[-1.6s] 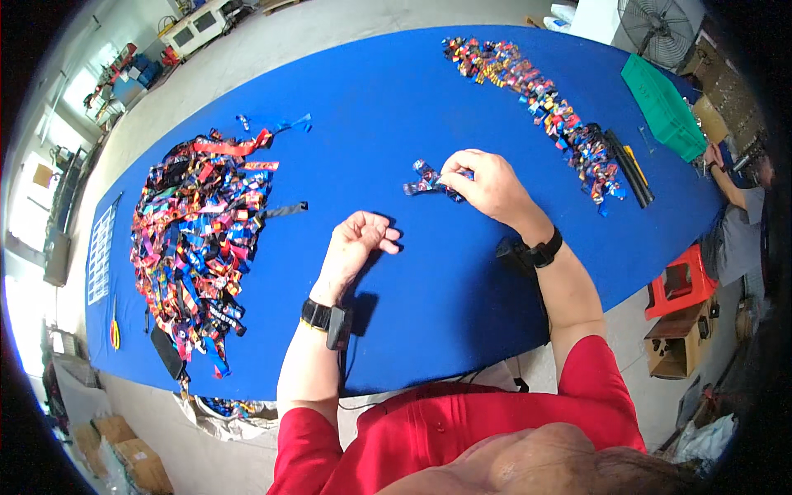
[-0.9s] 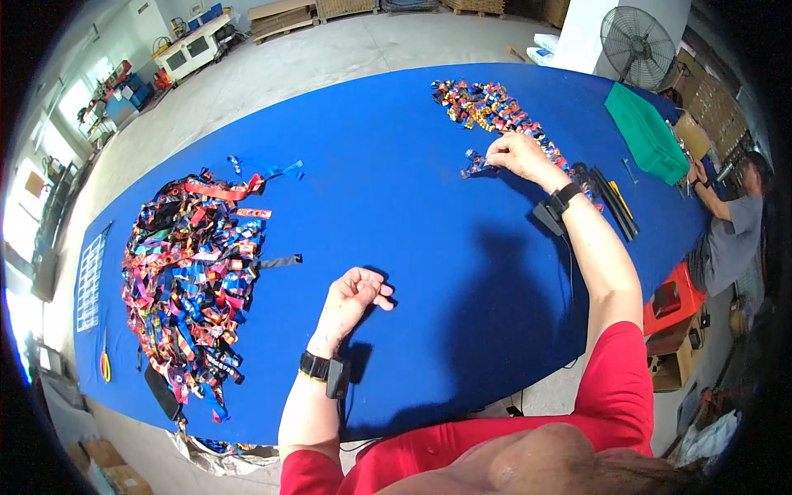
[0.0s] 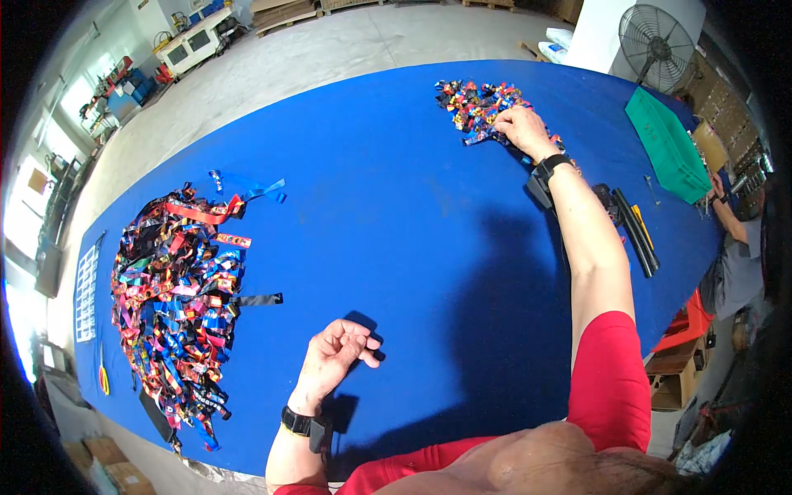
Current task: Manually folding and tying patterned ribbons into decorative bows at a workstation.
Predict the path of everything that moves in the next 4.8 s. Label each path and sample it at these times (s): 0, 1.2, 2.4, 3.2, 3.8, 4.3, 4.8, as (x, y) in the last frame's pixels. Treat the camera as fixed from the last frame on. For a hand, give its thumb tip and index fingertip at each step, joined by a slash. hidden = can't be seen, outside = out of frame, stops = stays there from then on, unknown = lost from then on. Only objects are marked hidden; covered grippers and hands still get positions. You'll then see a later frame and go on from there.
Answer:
left hand: (361, 338)/(367, 335) (363, 343)/(368, 339) (352, 315)/(363, 323) (345, 327)/(353, 326) (323, 338)/(318, 326) (342, 358)/(302, 325) (359, 365)/(309, 325)
right hand: (499, 125)/(500, 126) (497, 122)/(502, 119) (356, 360)/(366, 361) (434, 395)/(411, 384) (433, 405)/(417, 400) (430, 405)/(417, 404) (435, 405)/(423, 403)

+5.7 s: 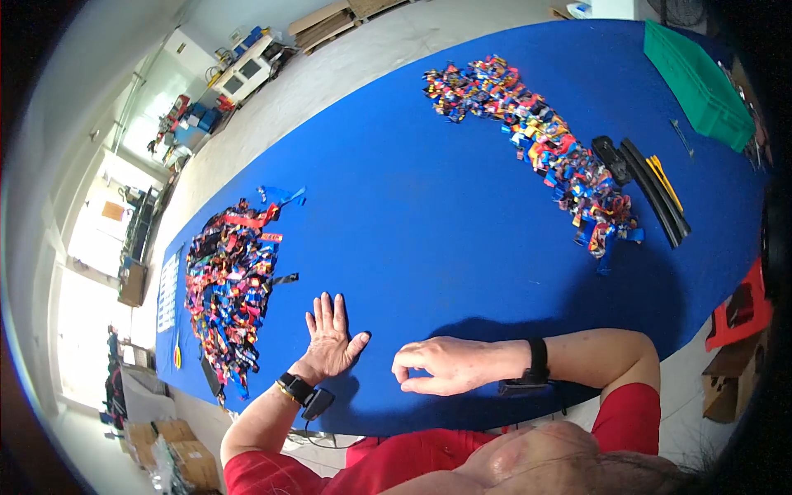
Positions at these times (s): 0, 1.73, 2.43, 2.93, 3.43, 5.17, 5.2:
black ribbon with white pattern: (285, 280) (285, 280) (285, 280) (285, 280) (285, 280) (364, 297) (364, 295)
left hand: (369, 337)/(334, 298) (376, 334)/(340, 294) (381, 329)/(343, 291) (385, 328)/(350, 291) (349, 297)/(340, 278) (302, 295)/(304, 287) (302, 294)/(303, 288)

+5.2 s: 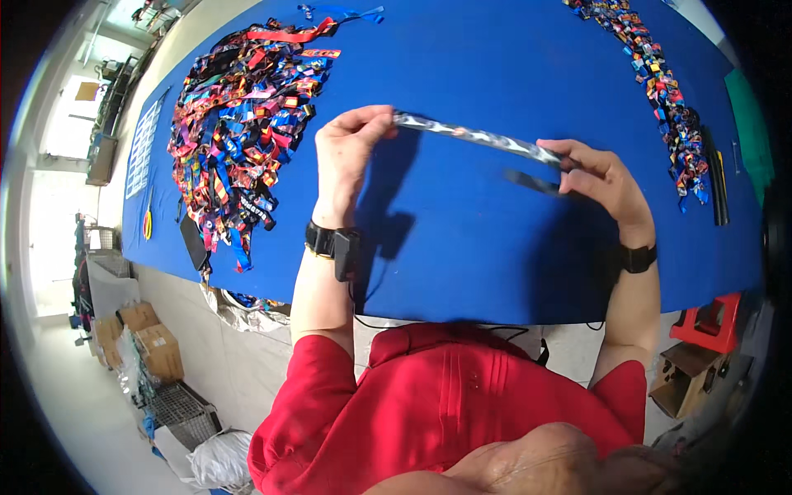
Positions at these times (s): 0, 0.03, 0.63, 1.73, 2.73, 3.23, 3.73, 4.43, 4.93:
left hand: (385, 117)/(387, 110) (379, 118)/(380, 111) (346, 131)/(345, 131) (340, 134)/(338, 130) (338, 141)/(339, 136) (341, 142)/(334, 138) (346, 146)/(342, 143) stops
right hand: (567, 184)/(550, 172) (569, 176)/(555, 168) (594, 141)/(594, 149) (610, 136)/(612, 146) (607, 145)/(617, 139) (611, 147)/(622, 144) stops

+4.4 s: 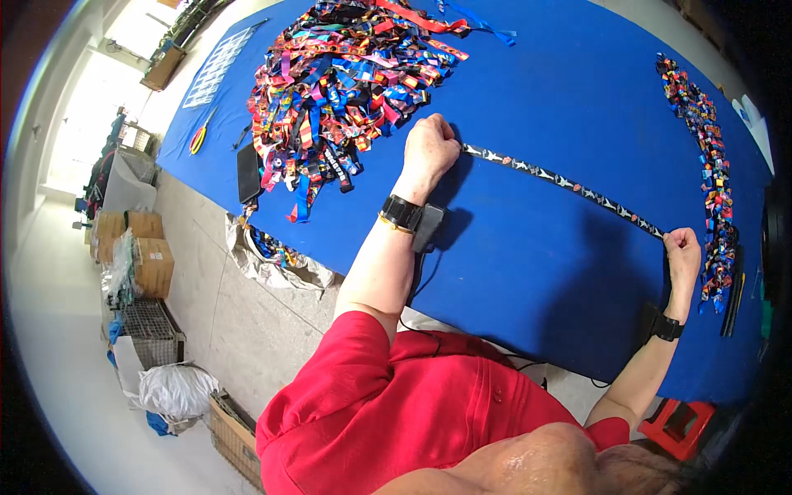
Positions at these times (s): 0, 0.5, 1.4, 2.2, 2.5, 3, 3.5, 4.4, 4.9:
red and yellow patterned ribbon: hidden hidden hidden hidden hidden hidden hidden (365, 57) (409, 84)
left hand: (448, 144)/(445, 139) (446, 141)/(442, 138) (439, 142)/(432, 139) (451, 140)/(445, 135) (454, 135)/(445, 133) (362, 61)/(356, 50) (343, 59)/(340, 47) (347, 71)/(348, 64) (468, 120)/(472, 116)

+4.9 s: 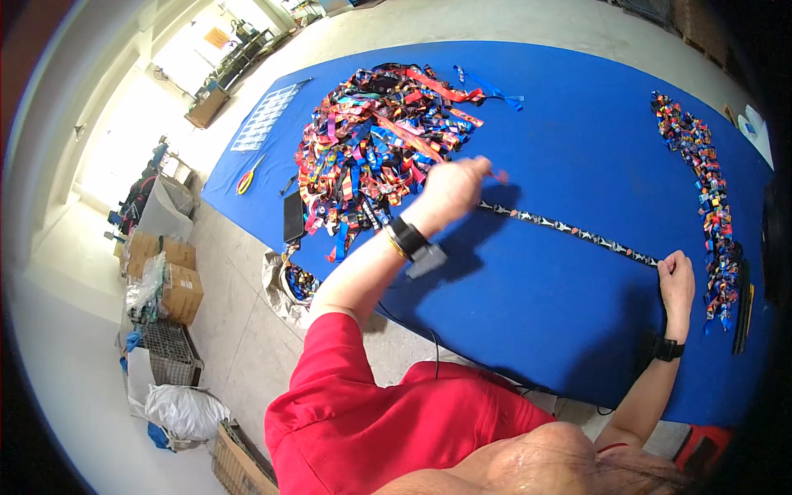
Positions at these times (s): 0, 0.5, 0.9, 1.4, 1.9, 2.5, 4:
red and yellow patterned ribbon: (427, 150) (510, 252) (519, 259) (582, 272) (565, 253) stops
left hand: (476, 179)/(479, 176) (594, 281)/(590, 275) (593, 277)/(590, 273) (563, 288)/(557, 292) (476, 253)/(475, 261) (470, 224)/(465, 227) (465, 218)/(456, 223)
right hand: (664, 262)/(670, 267) (627, 274)/(626, 255) (599, 285)/(599, 274) (638, 249)/(638, 252) (643, 251)/(642, 258) (649, 289)/(653, 300) (660, 288)/(663, 296)

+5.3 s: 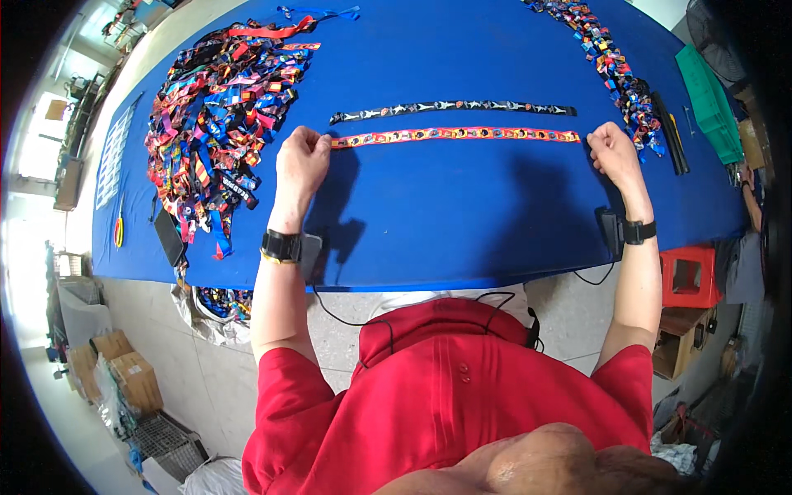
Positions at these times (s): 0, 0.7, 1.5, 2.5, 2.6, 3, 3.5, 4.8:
red and yellow patterned ribbon: (455, 132) (457, 134) (463, 134) (454, 136) (453, 137) (429, 94) (434, 73) (437, 99)
left hand: (331, 136)/(322, 143) (418, 157)/(441, 135) (341, 162)/(355, 140) (411, 112)/(409, 118) (413, 112)/(410, 118) (410, 89)/(418, 88) (420, 61)/(431, 56) (427, 80)/(430, 82)
right hand: (587, 137)/(592, 144) (479, 145)/(467, 138) (579, 148)/(569, 140) (449, 135)/(451, 130) (448, 137)/(449, 130) (438, 100)/(442, 101) (453, 70)/(443, 72) (441, 91)/(440, 93)

